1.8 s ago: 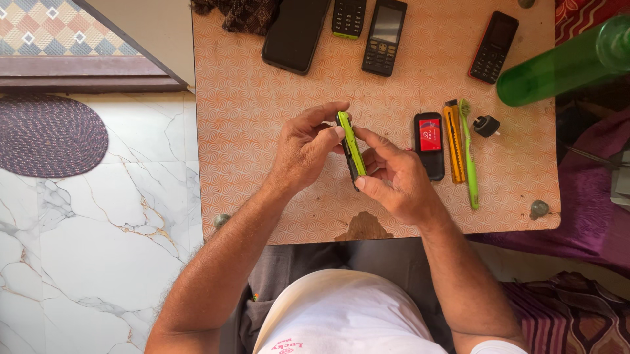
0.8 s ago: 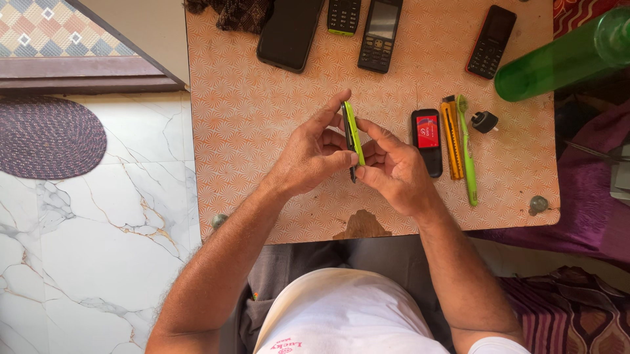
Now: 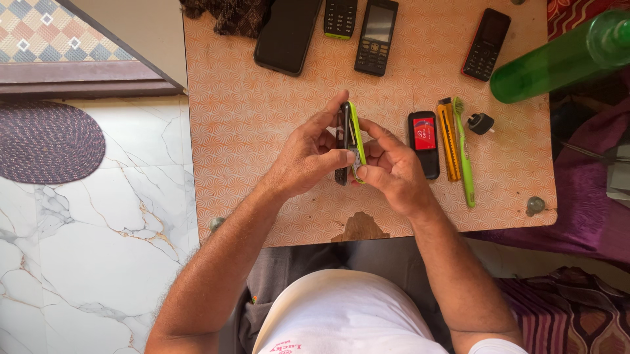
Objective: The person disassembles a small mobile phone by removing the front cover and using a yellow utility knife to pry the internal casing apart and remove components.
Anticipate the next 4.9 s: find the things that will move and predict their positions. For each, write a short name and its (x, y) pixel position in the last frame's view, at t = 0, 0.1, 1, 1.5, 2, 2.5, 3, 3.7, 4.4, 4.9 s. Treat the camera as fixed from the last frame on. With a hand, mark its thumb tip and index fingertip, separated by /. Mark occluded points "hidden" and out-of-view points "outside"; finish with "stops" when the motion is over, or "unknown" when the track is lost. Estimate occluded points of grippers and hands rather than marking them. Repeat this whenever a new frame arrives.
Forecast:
lime green phone body: (357, 142) (356, 142) (365, 144) (368, 146) (370, 154) (353, 155) (347, 162) (349, 168) (344, 174) (345, 176)
black phone front cover with keypad: (342, 144) (341, 144) (328, 139) (329, 139) (319, 98) stops
left hand: (348, 158)/(342, 95) (348, 158)/(342, 96) (324, 141)/(341, 119) (317, 128)/(339, 119) (317, 92)/(311, 74) (318, 113)/(319, 97) (339, 173)/(345, 151) (343, 170)/(347, 155) (340, 173)/(347, 154) (341, 176)/(349, 155)
right hand: (362, 171)/(357, 120) (361, 171)/(356, 122) (375, 163)/(354, 131) (385, 152)/(360, 135) (384, 161)/(365, 140) (357, 169)/(356, 144) (353, 177)/(376, 130) (352, 157)/(358, 137) (349, 159)/(350, 137) (345, 162)/(347, 140)

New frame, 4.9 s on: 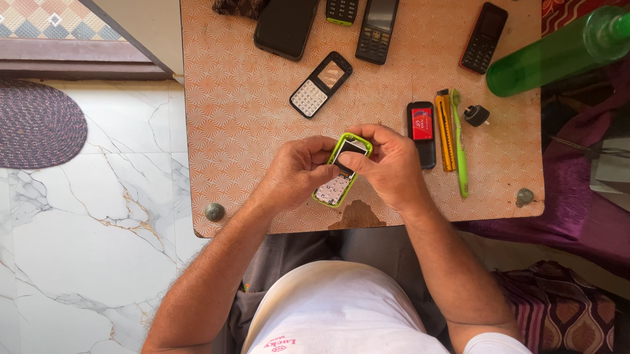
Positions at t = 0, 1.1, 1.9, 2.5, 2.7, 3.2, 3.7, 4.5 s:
lime green phone body: (343, 169) (343, 167) (345, 156) stops
left hand: (338, 170)/(346, 148) (338, 168)/(343, 148) (338, 173)/(343, 133) (337, 176)/(348, 141) (338, 175)/(348, 140) (330, 180)/(348, 141) (327, 180)/(346, 139) (334, 178)/(349, 144)
right hand: (343, 155)/(345, 132) (342, 147)/(347, 135) (360, 143)/(358, 121) (352, 162)/(368, 128) (351, 160)/(367, 127) (348, 168)/(369, 155) (347, 184)/(354, 179) (348, 183)/(357, 174)

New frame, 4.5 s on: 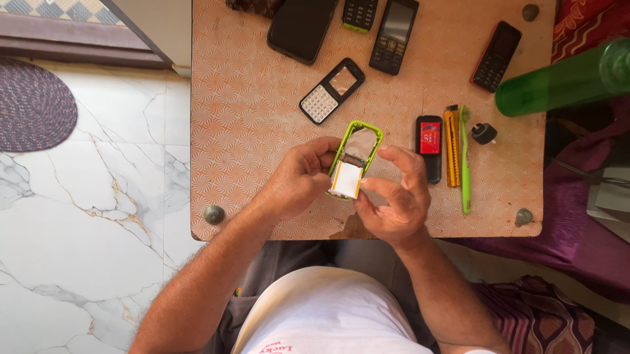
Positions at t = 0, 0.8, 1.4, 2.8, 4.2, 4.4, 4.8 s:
lime green phone body: (354, 160) (353, 158) (356, 157) (342, 156) (340, 159) (341, 163) (344, 165)
yellow utility knife: (452, 148) (452, 148) (452, 148) (452, 148) (425, 154) (391, 173) (401, 159)
left hand: (339, 182)/(356, 149) (333, 180)/(356, 147) (326, 178)/(354, 145) (342, 155)/(344, 141) (337, 157)/(345, 138) (338, 160)/(347, 143) (340, 167)/(350, 148)
right hand: (355, 189)/(366, 180) (357, 191)/(363, 181) (357, 191)/(363, 183) (463, 167)/(470, 158) (418, 159)/(417, 151) (389, 183)/(385, 159) (378, 161)/(383, 152)

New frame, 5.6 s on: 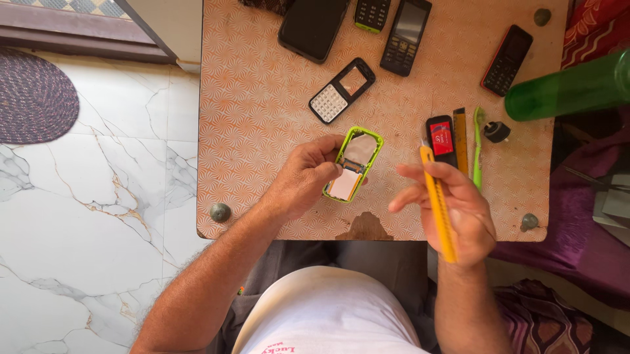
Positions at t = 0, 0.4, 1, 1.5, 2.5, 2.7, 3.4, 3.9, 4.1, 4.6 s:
yellow utility knife: (438, 203) (480, 207) (391, 211) (379, 207) (372, 206) (396, 211) (419, 190) (427, 178) (425, 178) (430, 192)
right hand: (452, 215)/(430, 169) (470, 213)/(449, 187) (373, 195)/(372, 188) (364, 196)/(357, 185) (357, 194)/(351, 189) (376, 200)/(381, 191) (408, 176)/(411, 166) (422, 173)/(415, 161) (420, 172)/(413, 161) (412, 182)/(418, 173)

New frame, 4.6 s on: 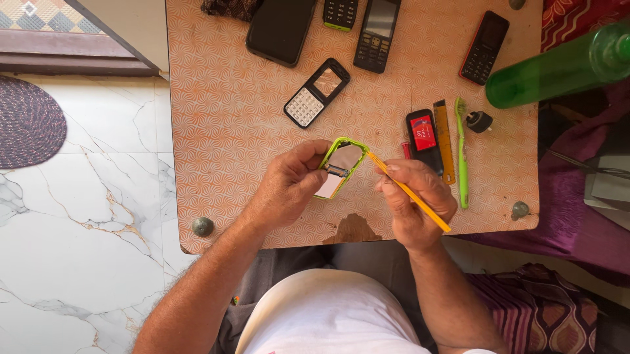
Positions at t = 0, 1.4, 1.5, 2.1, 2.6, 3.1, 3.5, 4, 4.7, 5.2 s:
lime green phone body: (339, 169) (344, 176) (344, 176) (327, 176) (325, 171) (324, 171) (323, 171) (326, 166) stops
yellow utility knife: (408, 191) (420, 171) (419, 171) (403, 185) (393, 189) (393, 192) (394, 190) (380, 200) (383, 196) (393, 191)
left hand: (323, 176)/(336, 150) (328, 182)/(344, 156) (328, 186)/(343, 157) (332, 161)/(335, 151) (321, 157)/(329, 146) (313, 162)/(327, 144) (309, 169)/(327, 143) (318, 172)/(329, 138) (316, 172)/(331, 139) (311, 175)/(330, 140)
right hand: (389, 182)/(393, 173) (412, 173)/(408, 159) (410, 174)/(405, 159) (386, 177)/(391, 165) (378, 181)/(382, 169) (381, 183)/(385, 169) (381, 180)/(385, 168) (364, 188)/(375, 182) (368, 182)/(377, 175) (382, 180)/(388, 171)

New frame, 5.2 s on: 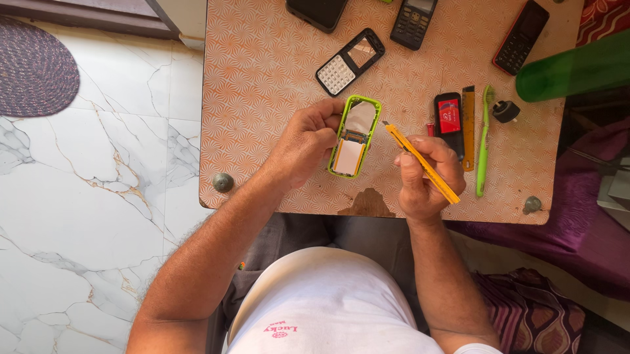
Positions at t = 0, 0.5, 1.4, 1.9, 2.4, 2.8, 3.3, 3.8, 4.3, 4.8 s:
lime green phone body: (354, 137) (354, 130) (355, 136) (356, 138) (355, 140) (339, 129) (348, 160) (340, 136) (339, 133) (346, 121)
yellow utility knife: (421, 162) (383, 168) (417, 119) (416, 106) (424, 108) (408, 134) (408, 114) stops
left hand: (336, 143)/(359, 111) (335, 138)/(356, 102) (338, 141)/(357, 104) (346, 132)/(360, 107) (352, 135)/(351, 104) (332, 127)/(335, 108) (350, 145)/(355, 131) (327, 108)/(353, 115) (326, 106)/(351, 113) (350, 124)/(341, 115)
right hand: (409, 153)/(417, 144) (350, 174)/(367, 160) (386, 114)/(401, 103) (378, 118)/(399, 89) (381, 119)/(405, 88) (398, 143)/(391, 128) (364, 148)/(366, 129) (365, 132)/(366, 99) (369, 121)/(370, 97) (332, 163)/(348, 144)

